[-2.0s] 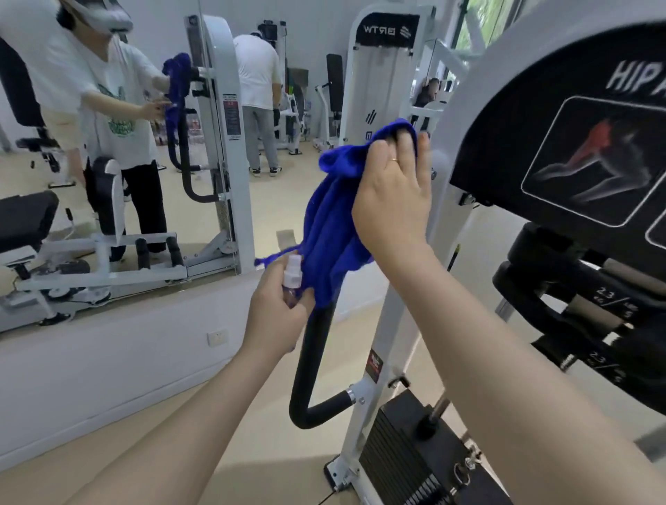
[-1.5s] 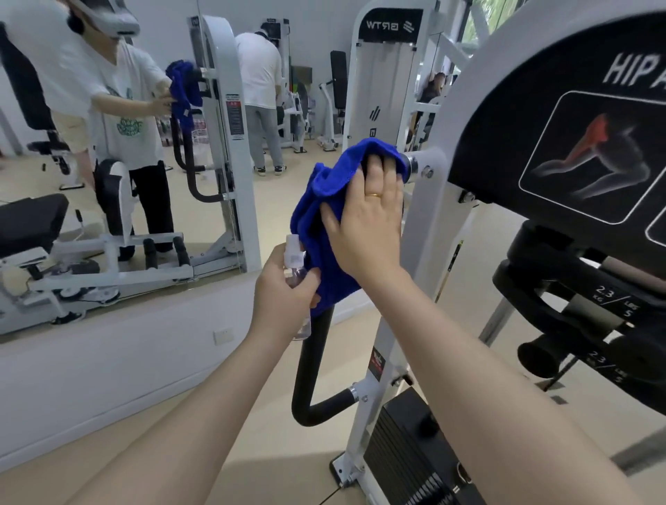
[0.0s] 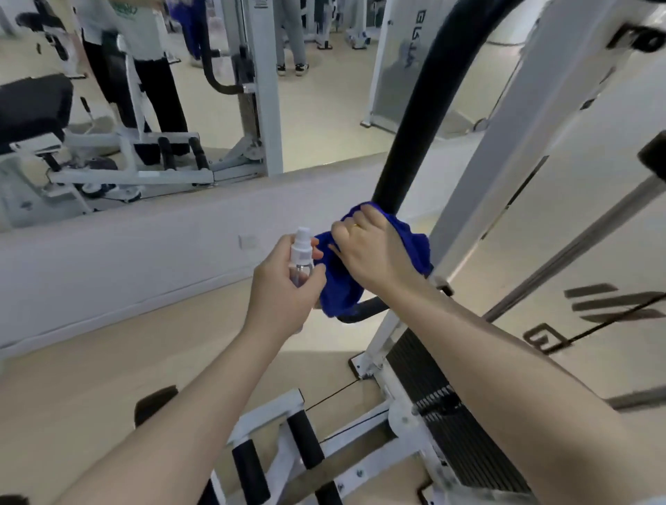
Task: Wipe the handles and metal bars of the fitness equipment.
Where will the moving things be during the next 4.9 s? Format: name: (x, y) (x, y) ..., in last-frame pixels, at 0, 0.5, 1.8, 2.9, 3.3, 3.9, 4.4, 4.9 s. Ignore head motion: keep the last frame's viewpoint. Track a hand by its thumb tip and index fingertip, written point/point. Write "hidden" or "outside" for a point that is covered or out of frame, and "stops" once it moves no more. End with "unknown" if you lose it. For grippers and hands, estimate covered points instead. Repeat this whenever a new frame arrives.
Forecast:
blue towel: (341, 273) (324, 256) (384, 391) (373, 301) (387, 305) (345, 324) (386, 290) (361, 302)
small clear spray bottle: (301, 269) (273, 298) (342, 330) (335, 336) (323, 319) (326, 321) (325, 326) (322, 337)
left hand: (318, 265)/(321, 250) (287, 296)/(291, 285) (347, 329)/(342, 310) (343, 336)/(334, 312) (340, 313)/(336, 295) (340, 311)/(340, 300) (337, 312)/(337, 305) (334, 325)/(338, 310)
right hand: (339, 237)/(350, 247) (351, 234)/(350, 242) (401, 371)/(408, 379) (354, 318)/(347, 307) (348, 308)/(342, 304) (356, 291)/(351, 292) (394, 309)/(388, 281) (368, 316)/(361, 292)

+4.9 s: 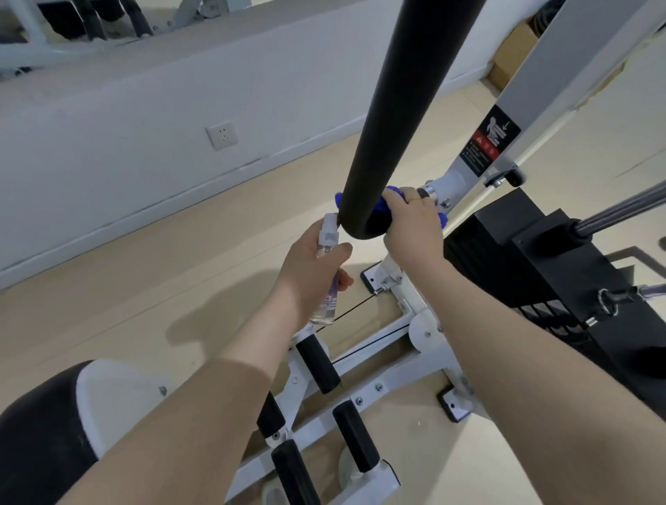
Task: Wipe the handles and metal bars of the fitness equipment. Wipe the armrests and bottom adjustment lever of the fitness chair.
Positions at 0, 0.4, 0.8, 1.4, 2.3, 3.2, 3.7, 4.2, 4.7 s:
blue towel: (385, 203) (354, 289) (394, 217) (309, 289) outside outside outside outside outside
small clear spray bottle: (328, 266) (286, 260) (260, 281) (241, 272) outside outside outside outside outside
left hand: (346, 245)/(353, 219) (293, 230)/(295, 214) (271, 250)/(276, 243) (242, 242)/(243, 213) outside outside outside outside outside
right hand: (397, 223)/(385, 188) (356, 267)/(355, 218) (340, 246)/(335, 229) (319, 269)/(311, 275) outside outside outside outside outside

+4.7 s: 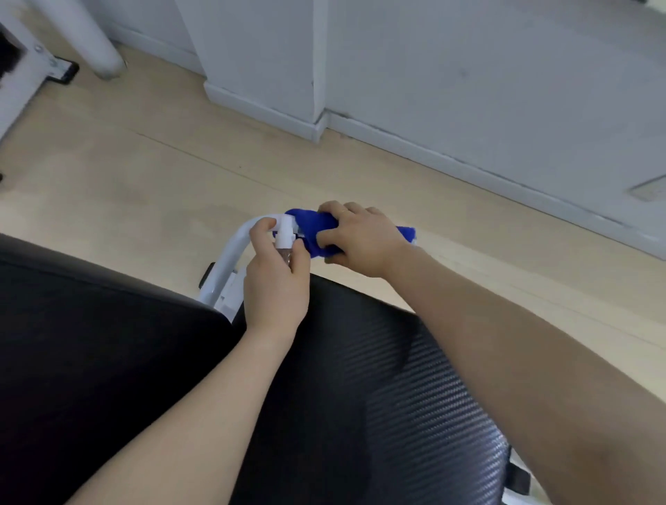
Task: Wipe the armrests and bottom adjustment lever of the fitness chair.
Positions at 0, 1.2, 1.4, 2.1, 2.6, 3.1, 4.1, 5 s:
blue towel: (317, 229) (402, 238) (394, 235) (365, 254) (340, 258) (347, 238) outside outside
small clear spray bottle: (284, 248) (287, 247) (286, 246) (289, 245) (288, 245) (289, 242) outside hidden
left hand: (297, 237)/(277, 217) (298, 237)/(285, 224) (296, 236)/(283, 221) (299, 241)/(283, 223) (295, 242)/(276, 224) (294, 241)/(271, 220) outside outside
right hand: (326, 252)/(323, 240) (333, 230)/(337, 217) (325, 233)/(329, 216) (346, 247)/(383, 233) (336, 242)/(340, 236) (377, 248)/(353, 220) outside outside

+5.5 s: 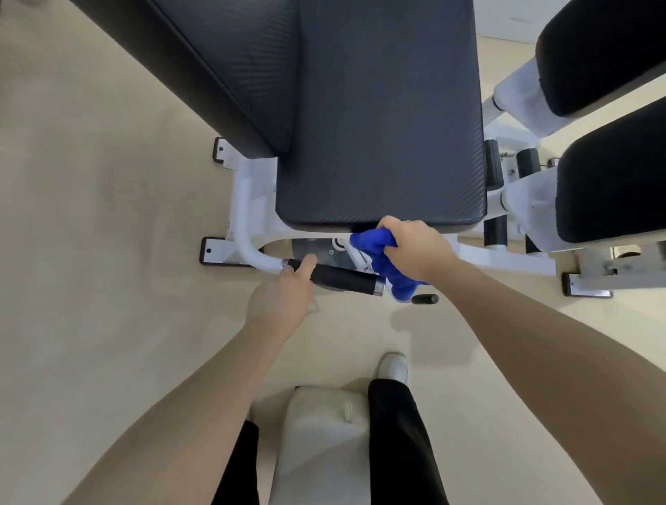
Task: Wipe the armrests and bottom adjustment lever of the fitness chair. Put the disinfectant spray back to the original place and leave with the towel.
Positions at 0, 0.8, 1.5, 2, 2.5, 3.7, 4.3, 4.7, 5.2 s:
blue towel: (383, 258) (356, 261) (372, 268) (344, 277) (307, 270) (380, 265) (338, 269) (374, 281) (474, 381)
small clear spray bottle: hidden (264, 286) (271, 287) (281, 279) (267, 281) (276, 288) (242, 293) (284, 299) (366, 375)
left hand: (300, 282)/(305, 259) (271, 287)/(249, 249) (278, 289)/(257, 244) (288, 275)/(264, 236) (275, 277)/(250, 238) (285, 287)/(268, 252) (253, 291)/(232, 259) (283, 300)/(286, 268) (369, 326)/(382, 310)
right hand: (397, 244)/(384, 238) (294, 278)/(293, 254) (299, 282)/(311, 254) (344, 289)/(355, 265) (323, 275)/(317, 258) (327, 285)/(331, 269) (288, 299)/(282, 273) (390, 300)/(378, 270) (471, 396)/(481, 383)

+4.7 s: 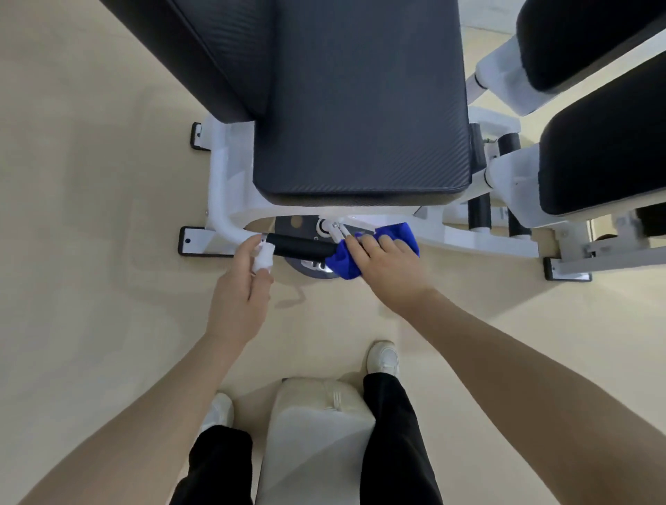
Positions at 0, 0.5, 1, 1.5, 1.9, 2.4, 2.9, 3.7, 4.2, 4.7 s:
blue towel: (359, 253) (463, 344) (492, 442) (393, 460) (397, 483) outside outside outside outside outside
small clear spray bottle: (261, 266) (347, 319) (378, 483) (314, 466) (319, 467) outside hidden hidden hidden hidden
left hand: (261, 269)/(264, 237) (352, 282)/(366, 268) (373, 458)/(367, 470) (321, 445)/(312, 454) (327, 462)/(312, 423) outside outside outside outside outside
right hand: (376, 273)/(363, 242) (460, 358)/(470, 347) (508, 464)/(495, 435) (401, 464)/(395, 444) (403, 483)/(399, 463) outside outside outside outside outside

